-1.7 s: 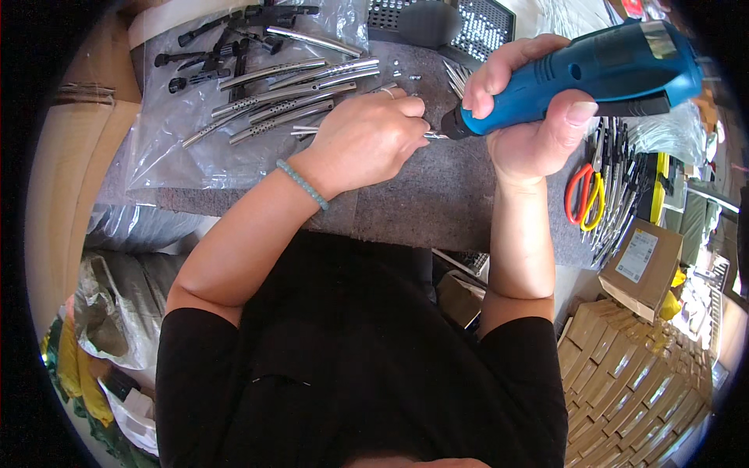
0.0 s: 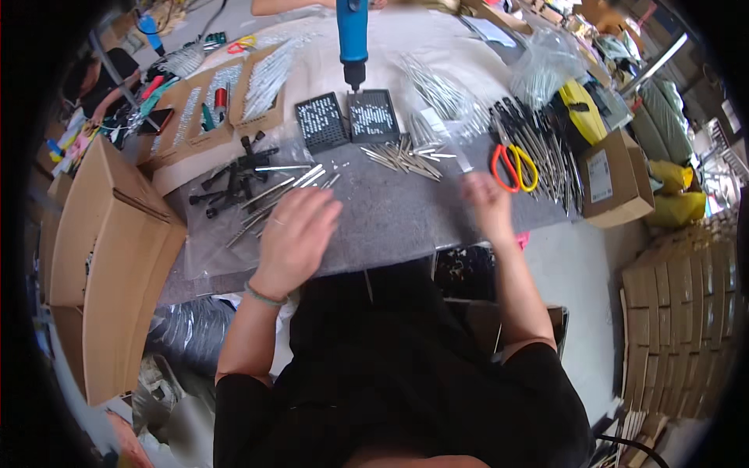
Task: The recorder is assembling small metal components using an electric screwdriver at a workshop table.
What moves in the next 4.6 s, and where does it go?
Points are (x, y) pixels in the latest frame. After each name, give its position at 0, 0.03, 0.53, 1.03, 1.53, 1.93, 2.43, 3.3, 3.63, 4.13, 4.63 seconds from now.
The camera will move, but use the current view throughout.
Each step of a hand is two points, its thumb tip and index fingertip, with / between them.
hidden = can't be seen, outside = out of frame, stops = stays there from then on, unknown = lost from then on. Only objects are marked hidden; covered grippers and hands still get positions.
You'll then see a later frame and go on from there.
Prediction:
perforated steel tube with rods fitted: (459, 157) (473, 148) (435, 190) (399, 189) (351, 186) (333, 200) (346, 210) (346, 225) (349, 220) (357, 219) (371, 217)
black plastic stem with collar: hidden hidden hidden (248, 181) (236, 167) (288, 190) (286, 195) (284, 187) (289, 199) (305, 207) (340, 204)
left hand: (331, 227)/(339, 208) (325, 224)/(330, 204) (262, 214)/(260, 215) (257, 189)/(242, 192) (225, 169)/(233, 163) (279, 195)/(284, 184) (276, 195)/(286, 193) (292, 196)/(296, 186) (297, 196)/(306, 182) (319, 216)/(326, 195) (355, 219)/(362, 201)
right hand: (462, 185)/(453, 191) (485, 176)/(475, 182) (470, 216)/(470, 206) (412, 202)/(412, 184) (352, 198)/(348, 180) (313, 212)/(318, 194) (351, 222)/(346, 223) (351, 236)/(346, 224) (355, 233)/(349, 220) (364, 231)/(356, 220) (363, 223)/(357, 183)

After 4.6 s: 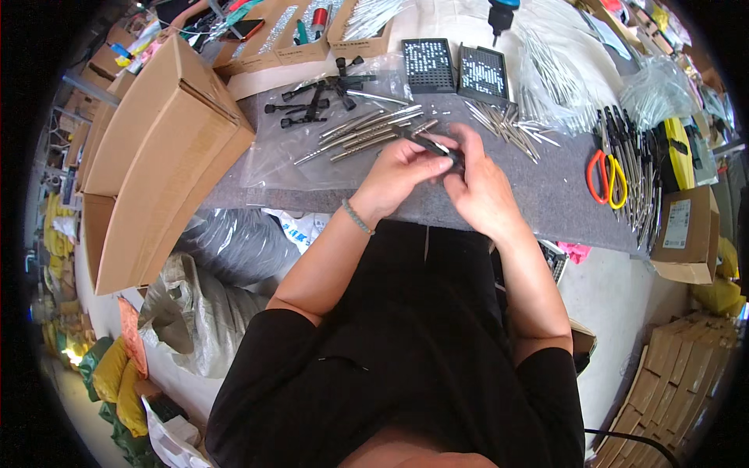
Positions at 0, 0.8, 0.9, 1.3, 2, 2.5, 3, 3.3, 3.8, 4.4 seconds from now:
perforated steel tube with rods fitted: (461, 170) (445, 157) (445, 158) (439, 160) (436, 155) (436, 159) (435, 156) (430, 152) (433, 156) hidden
black plastic stem with collar: (433, 146) (421, 130) (420, 130) (415, 132) (408, 131) (413, 132) (405, 133) (402, 130) (400, 129) hidden
left hand: (445, 166)/(456, 150) (427, 143)/(447, 143) (426, 143)/(446, 144) (421, 147)/(441, 147) (417, 146)/(436, 145) (425, 154)/(440, 152) (418, 150)/(437, 143) (415, 148)/(432, 140) (413, 149)/(433, 142) (443, 179)/(452, 172)
right hand: (451, 174)/(457, 130) (445, 170)/(446, 167) (445, 168)/(444, 164) (441, 170)/(437, 169) (436, 170)/(432, 164) (432, 166)/(433, 162) (437, 166)/(441, 158) (433, 165)/(439, 148) (436, 168)/(445, 161) (624, 187)/(634, 176)

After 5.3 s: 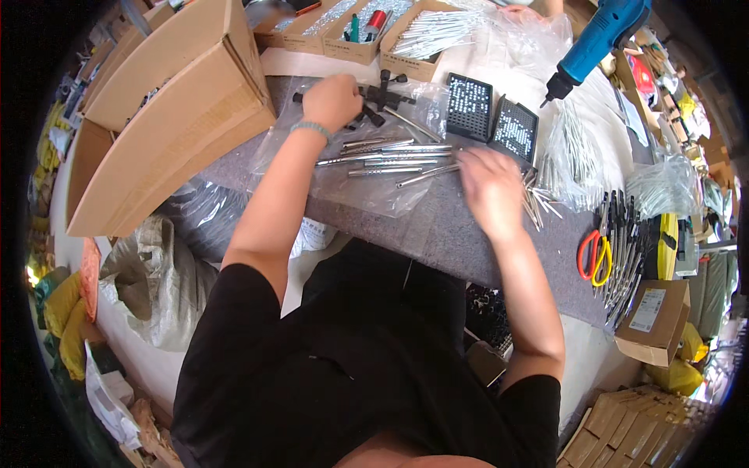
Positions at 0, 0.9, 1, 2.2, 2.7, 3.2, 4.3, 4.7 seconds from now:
perforated steel tube: hidden (394, 161) (394, 162) (400, 166) (462, 148) (449, 145) (460, 160) (462, 167)
thin bent metal wire rods: hidden hidden hidden (564, 151) (518, 168) (477, 174) (485, 200) (488, 210)
left hand: (352, 98)/(343, 97) (401, 170)/(409, 169) (401, 170)/(409, 169) (407, 174)/(413, 175) (472, 167)/(481, 165) (470, 162)/(476, 164) (459, 159)/(473, 160) (469, 172)/(479, 172)
right hand: (466, 169)/(463, 154) (564, 174)/(570, 171) (563, 174)/(570, 171) (568, 142)/(567, 145) (529, 187)/(514, 188) (486, 191)/(485, 188) (482, 204)/(491, 190) (488, 225)/(496, 211)

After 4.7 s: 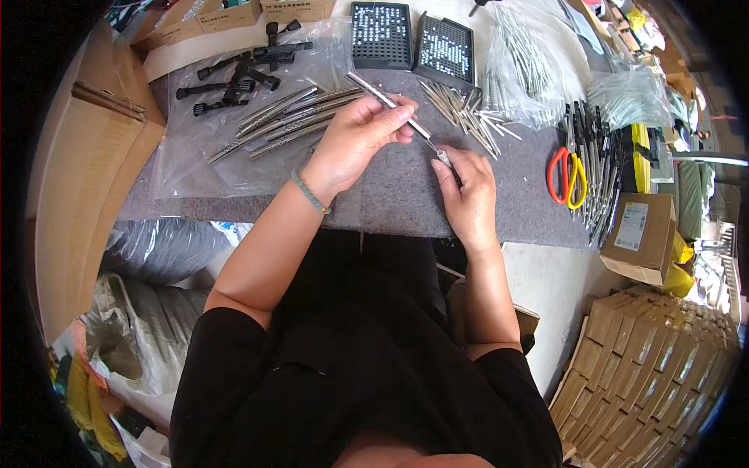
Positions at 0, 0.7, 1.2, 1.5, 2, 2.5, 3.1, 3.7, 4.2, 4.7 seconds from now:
perforated steel tube: (390, 104) (411, 128) (420, 126) (393, 123) (372, 137) (364, 143) (364, 143) (399, 121) (373, 130) (374, 135)
thin bent metal wire rods: (434, 147) (373, 87) (375, 85) (324, 89) (301, 109) (285, 118) (285, 123) (340, 103) (328, 113) (318, 123)
left hand: (400, 109)/(413, 106) (425, 139)/(433, 131) (388, 97)/(411, 93) (375, 116)/(389, 106) (345, 131)/(363, 117) (341, 145)/(354, 124) (346, 145)/(355, 123) (314, 127)/(315, 119) (404, 140)/(410, 126) (403, 148)/(408, 138)
right hand: (437, 166)/(444, 147) (411, 158)/(422, 143) (427, 157)/(434, 142) (426, 171)/(447, 128) (418, 177)/(428, 154) (421, 169)/(414, 150) (422, 164)/(415, 147) (449, 145)/(445, 133) (423, 142)/(422, 134) (419, 153)/(422, 137)

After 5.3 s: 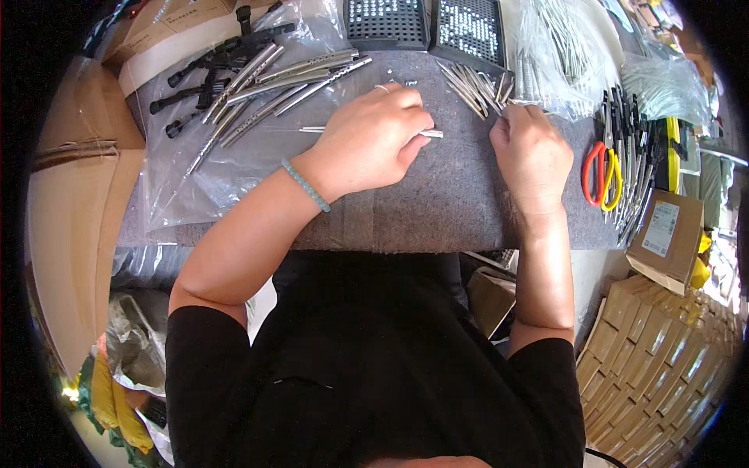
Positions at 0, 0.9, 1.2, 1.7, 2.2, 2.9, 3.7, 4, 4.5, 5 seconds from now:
short pointed metal pin: (503, 111) (441, 111) (478, 134) (443, 140) (446, 133) (438, 135) stops
right hand: (503, 123)/(512, 123) (442, 147)/(445, 128) (488, 149)/(489, 134) (473, 144)/(467, 135) (475, 143)/(472, 132) (452, 146)/(455, 118) unknown

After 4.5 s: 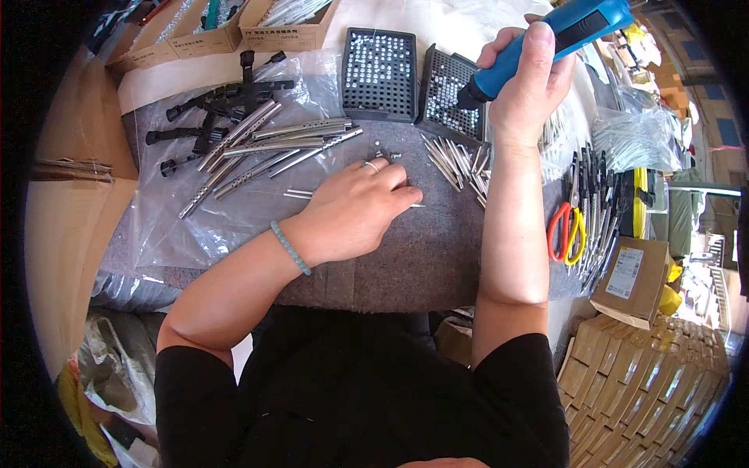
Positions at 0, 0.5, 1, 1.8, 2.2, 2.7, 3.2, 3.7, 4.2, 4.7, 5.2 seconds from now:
blue electric screwdriver: (544, 49) (537, 53) (555, 136) (537, 155) (528, 158) (533, 153) (517, 4) outside (499, 31) (545, 136) (533, 135)
perforated steel tube: (360, 200) (361, 201) (359, 196) (358, 198) (357, 198) (359, 193) (364, 197) (368, 198) (364, 190) (362, 182) (361, 182)
short pointed metal pin: (417, 206) (418, 208) (412, 198) (411, 200) (408, 201) (409, 199) (416, 204) (421, 204) (415, 195) (414, 184) (412, 182)
left hand: (395, 211)/(409, 201) (397, 212)/(412, 202) (396, 205)/(412, 193) (397, 208)/(401, 195) (395, 204)/(400, 198) (395, 200)/(398, 195) (392, 210)/(409, 199) (391, 213)/(409, 200) (399, 203)/(403, 190) (401, 191)/(398, 179) (401, 189)/(389, 187)
right hand: (538, 30)/(527, 18) (531, 36)/(522, 26) (605, 157)/(533, 62) (561, 190)/(504, 92) (551, 217)/(487, 90) (531, 211)/(474, 95) outside outside outside (592, 157)/(514, 82) (558, 156)/(502, 87)

